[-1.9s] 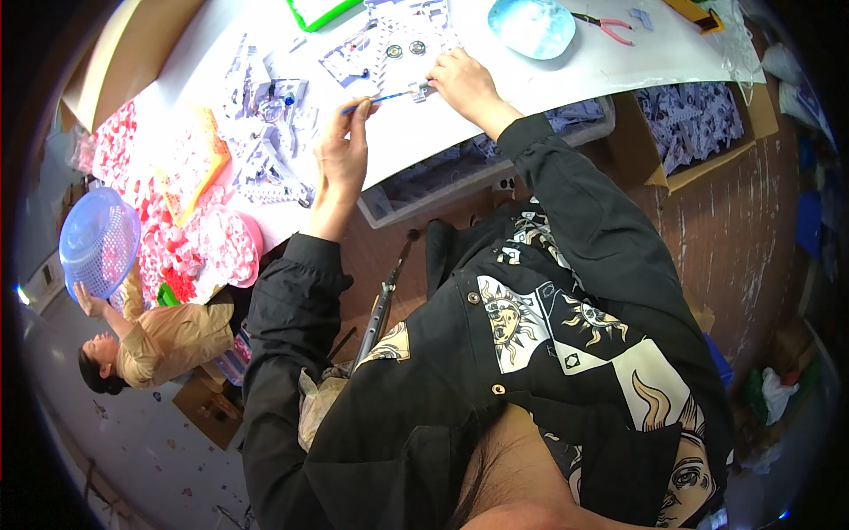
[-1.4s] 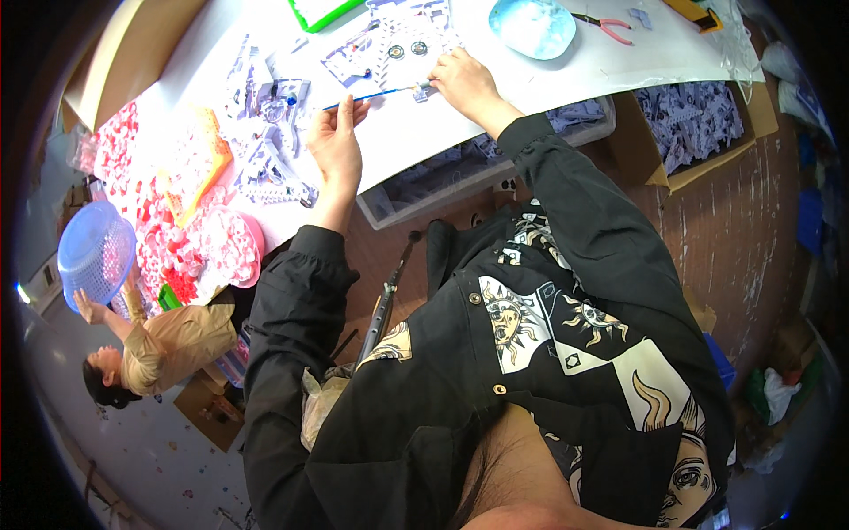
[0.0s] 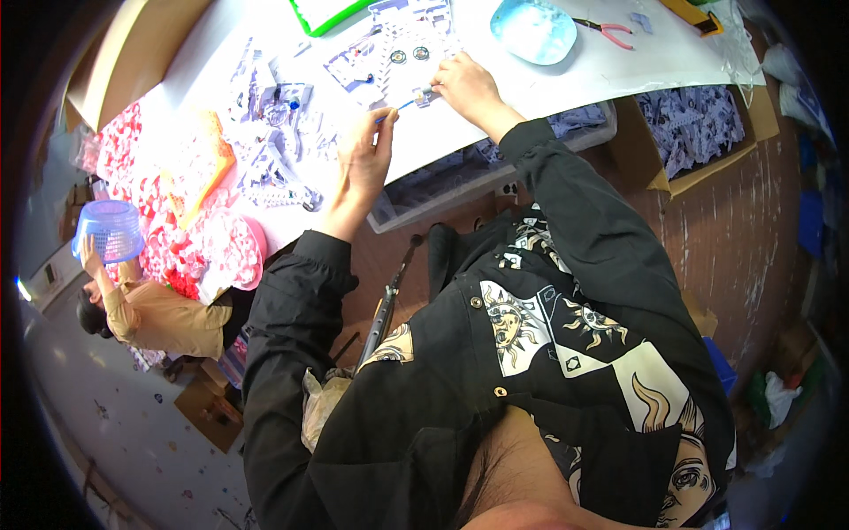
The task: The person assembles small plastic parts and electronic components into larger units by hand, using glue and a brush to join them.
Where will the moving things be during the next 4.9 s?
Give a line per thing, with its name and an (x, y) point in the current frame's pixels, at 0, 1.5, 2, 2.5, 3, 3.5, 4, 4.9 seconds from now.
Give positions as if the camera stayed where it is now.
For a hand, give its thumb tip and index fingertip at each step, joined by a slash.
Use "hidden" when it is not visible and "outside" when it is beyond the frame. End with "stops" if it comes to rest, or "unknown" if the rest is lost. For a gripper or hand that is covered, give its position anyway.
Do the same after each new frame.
thin blue glue brush: (398, 109) hidden hidden (524, 63) stops
left hand: (388, 118)/(387, 110) (473, 58)/(482, 42) (484, 99)/(511, 77) (403, 129)/(399, 107) (427, 153)/(399, 105) (386, 214)/(382, 181) (391, 224)/(376, 204) (395, 248)/(389, 230)
right hand: (435, 88)/(434, 84) (465, 133)/(461, 122) (524, 163)/(520, 151) unknown

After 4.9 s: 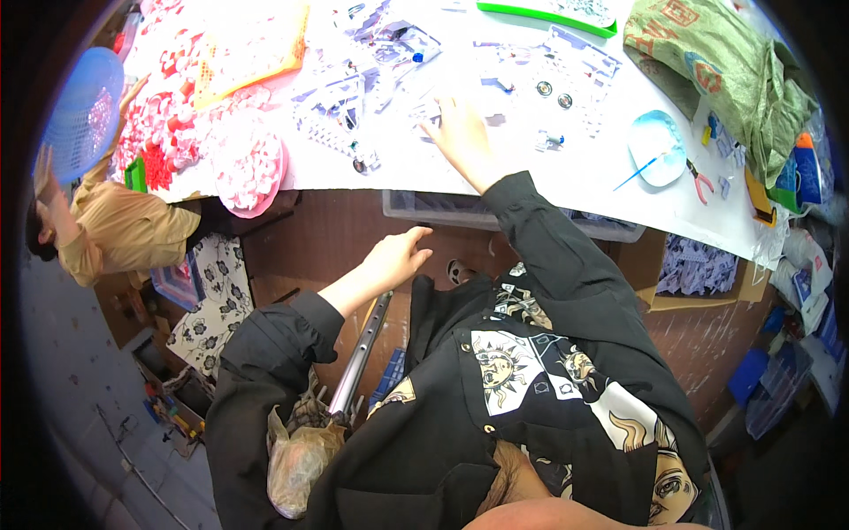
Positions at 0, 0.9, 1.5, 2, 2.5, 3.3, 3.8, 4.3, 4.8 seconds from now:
left hand: (428, 254)/(427, 232) (486, 135)/(493, 116) (401, 112)/(398, 102) (407, 98)/(413, 77) (433, 102)/(433, 100) (522, 145)/(534, 121) (515, 145)/(529, 121) (513, 143)/(529, 122) (526, 152)/(535, 130)
right hand: (429, 122)/(439, 100) (544, 153)/(526, 143) (502, 156)/(510, 144) (467, 148)/(472, 132) (496, 138)/(498, 125) (551, 134)/(557, 122) (546, 183)/(547, 177) (546, 187)/(548, 178) (552, 182)/(555, 174)

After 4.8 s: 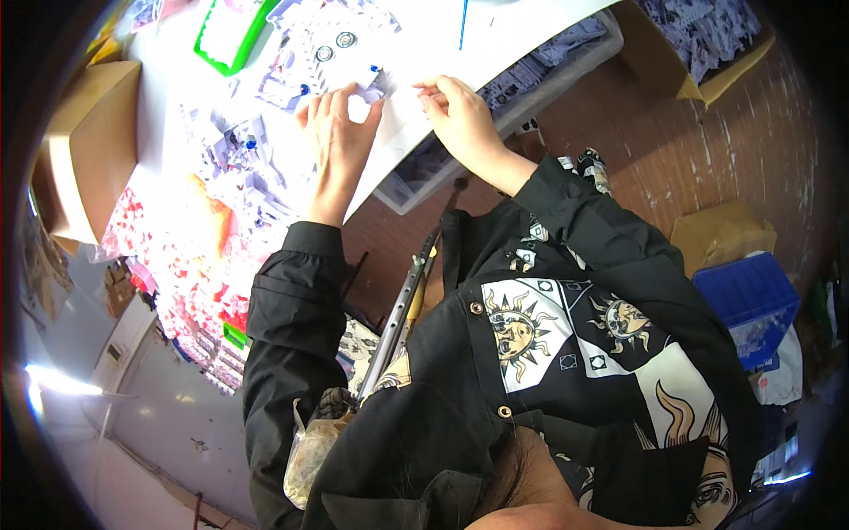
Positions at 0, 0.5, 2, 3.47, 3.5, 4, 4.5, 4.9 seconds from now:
small lavender gearbox housing: (373, 79) (377, 80) (357, 73) hidden hidden hidden hidden hidden
small lavender gearbox cover: (367, 94) (369, 92) (355, 75) hidden hidden hidden hidden hidden
lavender toy gun shell: (353, 13) (353, 13) (353, 13) (334, 39) (327, 50) (279, 204) (265, 201) (288, 198)
left hand: (378, 104)/(358, 85) (381, 98)/(357, 83) (361, 80)/(352, 75) (309, 81)/(291, 78) (311, 96)/(291, 92) (272, 245)/(273, 243) (260, 223)/(268, 221) (279, 215)/(279, 212)
right hand: (425, 98)/(420, 88) (401, 68)/(392, 59) (367, 66)/(359, 61) (358, 29)/(360, 5) (357, 39)/(359, 12) (279, 194)/(274, 165) (276, 198)/(274, 175) (288, 176)/(286, 160)

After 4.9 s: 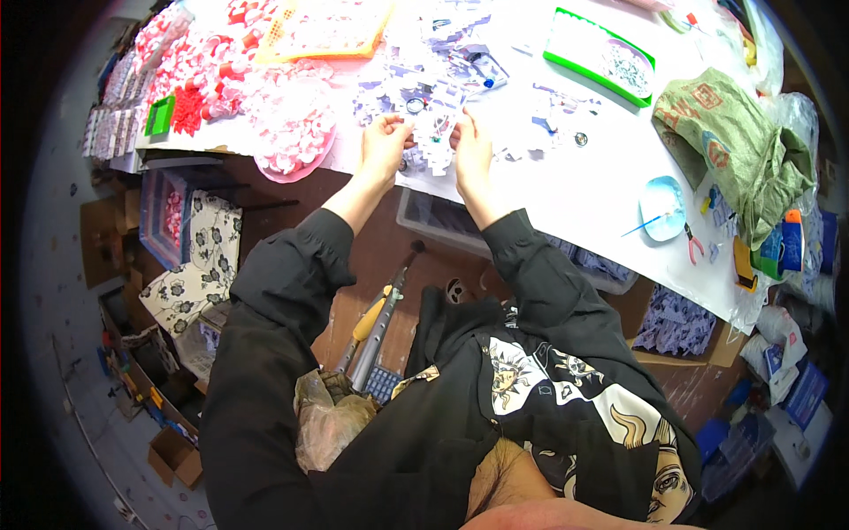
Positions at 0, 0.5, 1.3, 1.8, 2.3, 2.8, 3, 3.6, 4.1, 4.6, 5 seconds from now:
lavender toy gun shell: (427, 126) (398, 110) (473, 152) (437, 131) (433, 126) (435, 115) stops
lavender toy gun shell with blue gear: (475, 70) (475, 70) (502, 42) stops
small lavender gearbox housing: hidden hidden hidden hidden hidden (560, 179) (584, 190) (575, 185) stops
left hand: (412, 123)/(403, 118) (358, 132)/(353, 126) (448, 160)/(446, 154) (413, 139)/(413, 134) (416, 134)/(415, 128) (434, 151)/(415, 126) (494, 153)/(494, 121) (547, 155)/(550, 131) (601, 68)/(603, 68) (605, 70)/(600, 65) (577, 177)/(578, 172)
right hand: (455, 122)/(461, 112) (450, 129)/(435, 103) (490, 97)/(475, 73) (531, 188)/(531, 169) (491, 136)/(488, 114) (558, 188)/(562, 176) (584, 185)/(587, 176) (623, 78)/(626, 80) (628, 108)/(629, 113) (589, 204)/(588, 209) (580, 195)/(581, 191)

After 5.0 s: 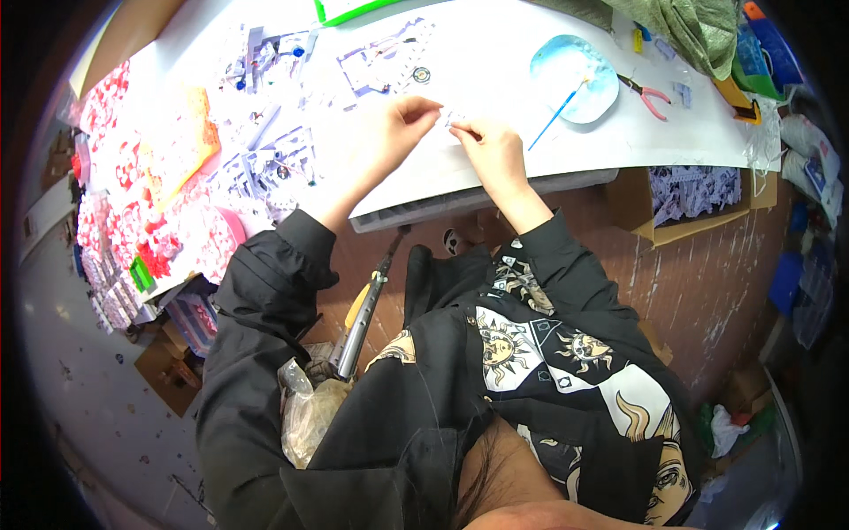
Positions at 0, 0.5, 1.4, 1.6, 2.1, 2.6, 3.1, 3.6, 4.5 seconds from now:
left hand: (436, 117)/(438, 109) (446, 132)/(446, 126) (437, 132)/(437, 130) (433, 129)/(434, 125) (422, 131)/(424, 127) (421, 125)/(423, 121) (446, 152)/(449, 143) (445, 139)/(449, 130) (439, 109)/(438, 105)
right hand: (456, 131)/(457, 125) (468, 125)/(470, 122) (458, 122)/(461, 113) (456, 121)/(458, 113) (435, 140)/(431, 127) (451, 126)/(452, 112) (462, 143)/(448, 139) (462, 133)/(449, 133) (464, 126)/(446, 122)

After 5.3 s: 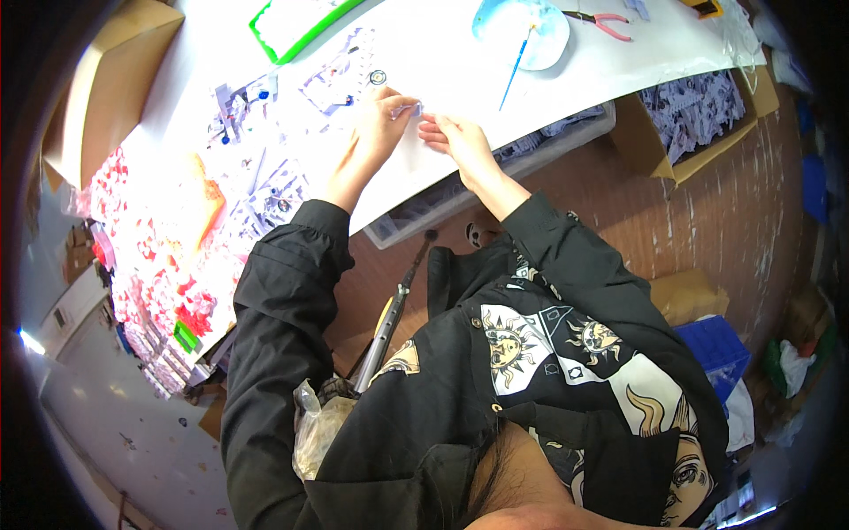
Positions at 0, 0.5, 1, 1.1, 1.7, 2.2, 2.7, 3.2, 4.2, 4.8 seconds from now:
small lavender gearbox housing: (410, 109) (427, 104) (385, 132) stops
small motor with blue gear: hidden hidden (335, 106) (344, 103) (345, 107) (366, 124) (364, 120) (376, 103) (395, 121) (397, 128)
left hand: (413, 111)/(411, 101) (427, 112)/(418, 94) (391, 114)/(396, 96) (355, 110)/(350, 93) (356, 112)/(342, 94) (366, 129)/(347, 97) (373, 129)/(353, 105) (392, 124)/(367, 102) (398, 132)/(393, 111) (413, 129)/(394, 114)
right hand: (440, 115)/(425, 118) (474, 149)/(458, 149) (433, 90)/(426, 86) (418, 99)/(412, 89) (405, 124)/(398, 106) (378, 124)/(358, 113) (373, 110)/(365, 97) (387, 102)/(385, 89) (408, 127)/(411, 111) (407, 131)/(415, 118)

